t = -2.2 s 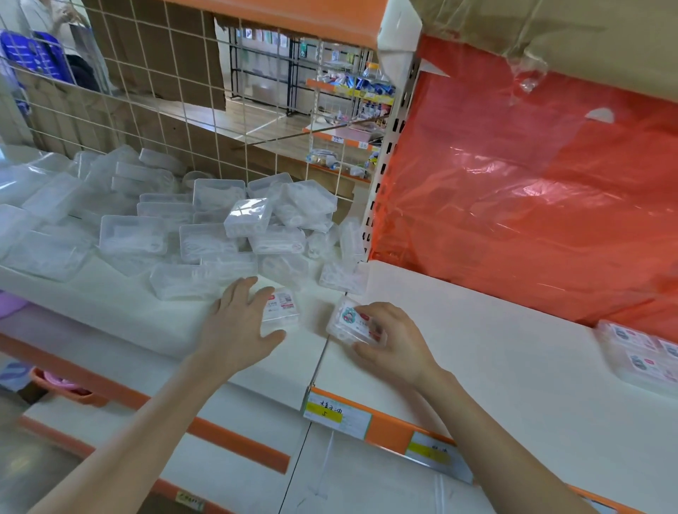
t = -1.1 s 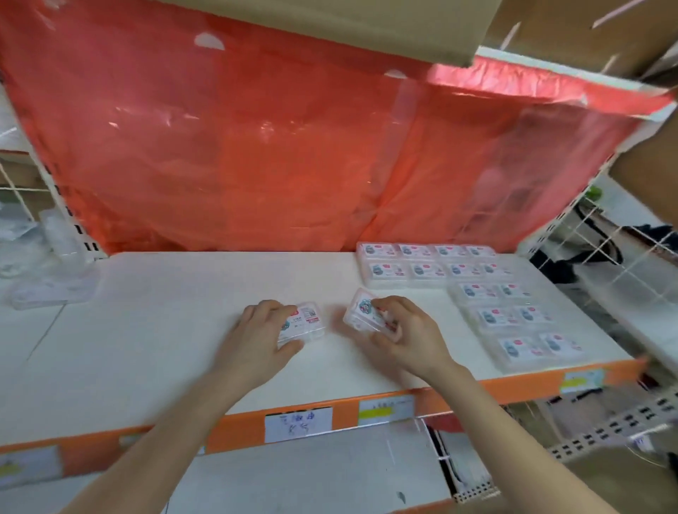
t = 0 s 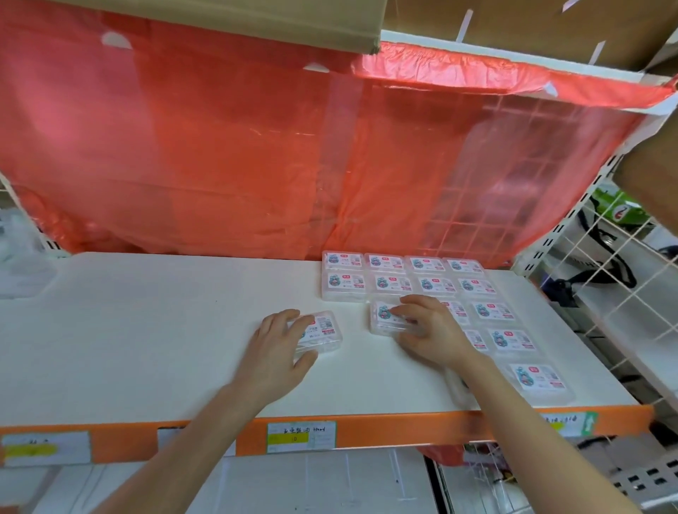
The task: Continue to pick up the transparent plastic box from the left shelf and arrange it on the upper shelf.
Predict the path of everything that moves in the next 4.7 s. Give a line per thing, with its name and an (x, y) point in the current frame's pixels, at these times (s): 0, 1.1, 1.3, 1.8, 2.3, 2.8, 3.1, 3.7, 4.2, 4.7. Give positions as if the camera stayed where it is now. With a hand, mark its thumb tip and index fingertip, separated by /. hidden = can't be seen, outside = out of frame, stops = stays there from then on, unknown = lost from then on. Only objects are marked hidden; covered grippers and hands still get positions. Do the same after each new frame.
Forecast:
clear plastic box with label: (316, 333) (316, 333) (321, 334) (345, 313) (344, 311) (349, 311) stops
left hand: (312, 353)/(308, 331) (311, 349)/(306, 316) (317, 347)/(316, 311) (338, 324)/(345, 295) (336, 365)/(331, 338) (355, 347)/(344, 305) (355, 347)/(343, 305) (288, 310)/(278, 279) outside outside
right hand: (400, 339)/(393, 316) (412, 326)/(396, 316) (412, 327)/(396, 316) (413, 325)/(397, 314) (413, 324)/(396, 315) (414, 329)/(397, 321) (412, 328)/(398, 321) (322, 306)/(321, 308) (50, 342)/(69, 335) (21, 292)/(33, 262)

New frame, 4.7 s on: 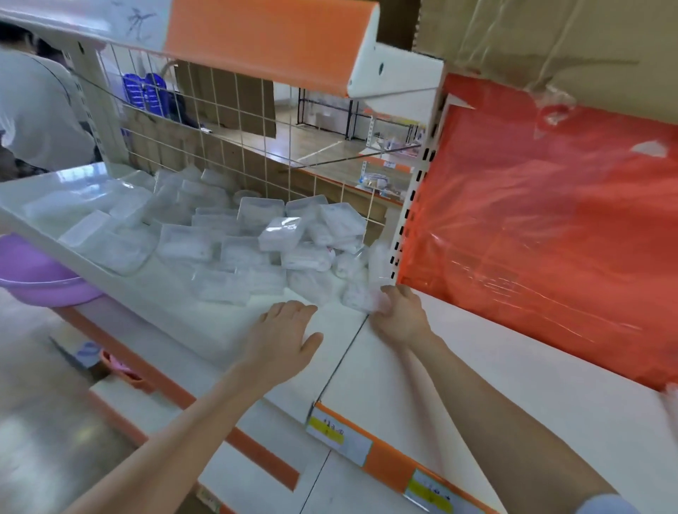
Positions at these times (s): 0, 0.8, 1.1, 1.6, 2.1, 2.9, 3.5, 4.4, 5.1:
clear plastic box with label: (367, 298) (360, 311) (359, 320) (416, 354) (627, 474) outside outside outside outside
left hand: (323, 326)/(317, 297) (337, 331)/(344, 274) (340, 333)/(346, 282) (409, 371)/(409, 315) (640, 508)/(614, 432) outside outside outside outside
right hand: (377, 314)/(382, 288) (378, 300)/(368, 320) (380, 297)/(366, 315) (416, 376)/(420, 332) (638, 510)/(621, 451) outside outside outside outside

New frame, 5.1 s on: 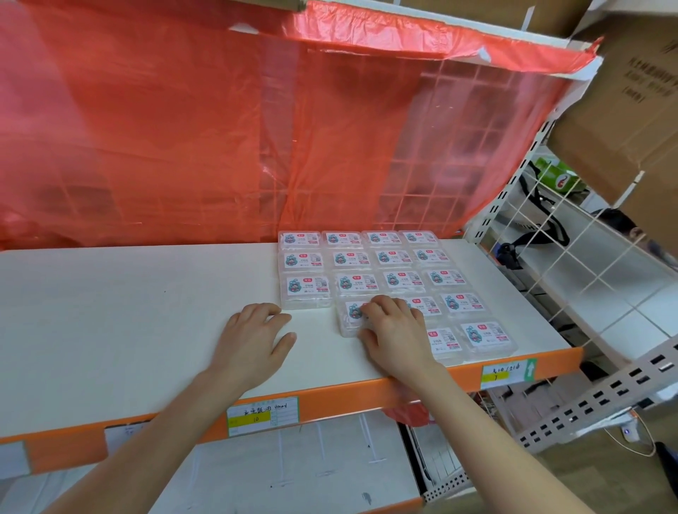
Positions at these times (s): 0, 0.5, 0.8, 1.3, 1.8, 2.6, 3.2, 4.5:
left hand: (290, 334)/(282, 330) (226, 306)/(227, 273) (30, 345)/(33, 342) outside outside outside outside outside
right hand: (369, 339)/(366, 325) (268, 293)/(274, 278) (112, 302)/(115, 283) outside outside outside outside outside

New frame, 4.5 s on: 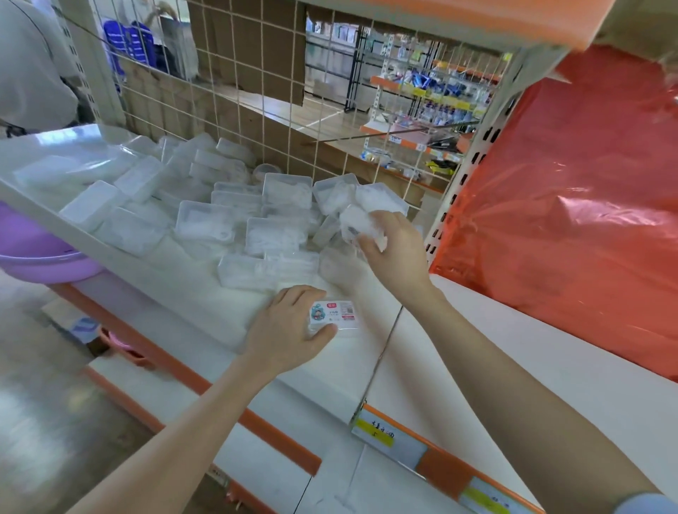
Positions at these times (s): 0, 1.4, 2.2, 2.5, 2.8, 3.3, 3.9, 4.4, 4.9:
clear plastic box with label: (332, 317) hidden (334, 316) (347, 321) (410, 342) outside outside outside outside
clear plastic box with label: (361, 227) (400, 299) (407, 324) (428, 345) (483, 374) outside outside outside outside
left hand: (334, 324)/(324, 289) (377, 285)/(367, 260) (332, 328)/(325, 288) (341, 336)/(336, 292) (407, 360)/(399, 316) outside/(626, 442) outside outside outside
right hand: (363, 230)/(371, 212) (418, 291)/(404, 274) (404, 343)/(416, 301) (424, 361)/(437, 322) (480, 393)/(492, 349) outside outside outside outside

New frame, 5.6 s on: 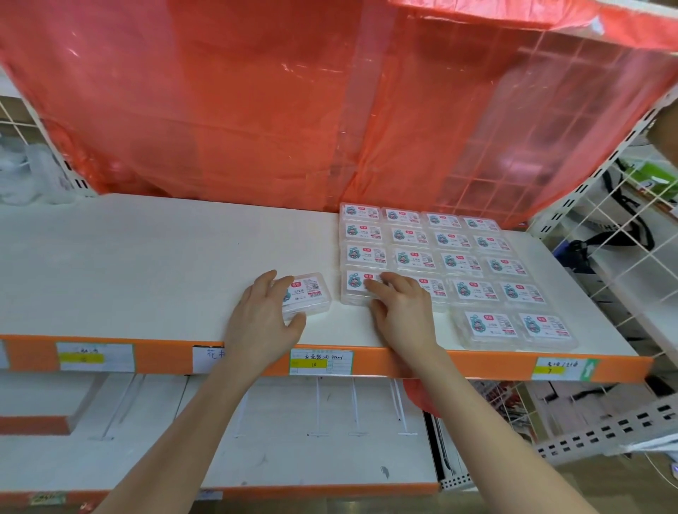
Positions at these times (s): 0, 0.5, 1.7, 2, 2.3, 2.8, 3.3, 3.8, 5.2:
clear plastic box with label: (302, 295) (305, 292) (434, 324) stops
left hand: (298, 307)/(287, 268) (300, 307)/(289, 271) (374, 339)/(364, 326) (374, 339)/(363, 327) (373, 340)/(364, 329) (311, 309)/(307, 293) (24, 293)/(32, 286) outside outside
right hand: (378, 304)/(367, 286) (376, 298)/(372, 277) (434, 339)/(425, 321) (436, 337)/(425, 322) (436, 339)/(427, 325) (336, 293)/(335, 281) (60, 289)/(86, 270) outside/(1, 244) (6, 223)/outside

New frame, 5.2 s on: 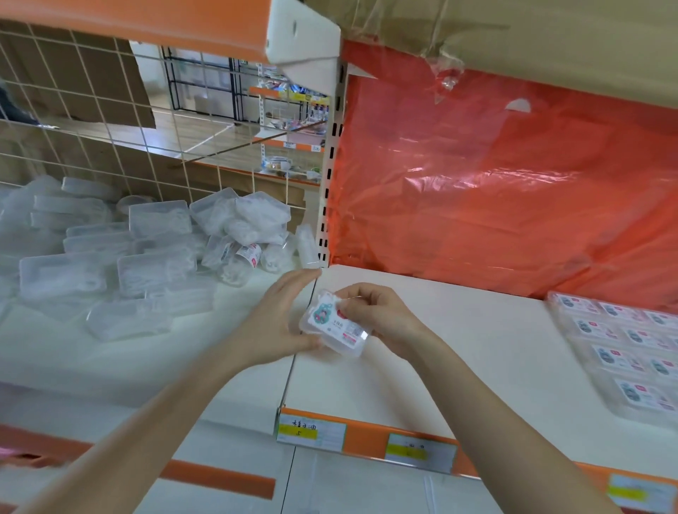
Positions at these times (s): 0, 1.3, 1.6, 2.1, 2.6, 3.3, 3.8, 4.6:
clear plastic box with label: (335, 324) outside outside outside outside outside hidden hidden
left hand: (329, 342)/(324, 270) outside/(644, 420) outside/(643, 412) (676, 483)/(658, 453) (677, 502)/(673, 456) (562, 408)/(511, 366) (268, 386)/(255, 374) (127, 325)/(111, 285)
right hand: (338, 308)/(332, 302) outside/(666, 415) outside outside outside (595, 408)/(551, 386) (334, 386)/(316, 350) (200, 300)/(191, 266)

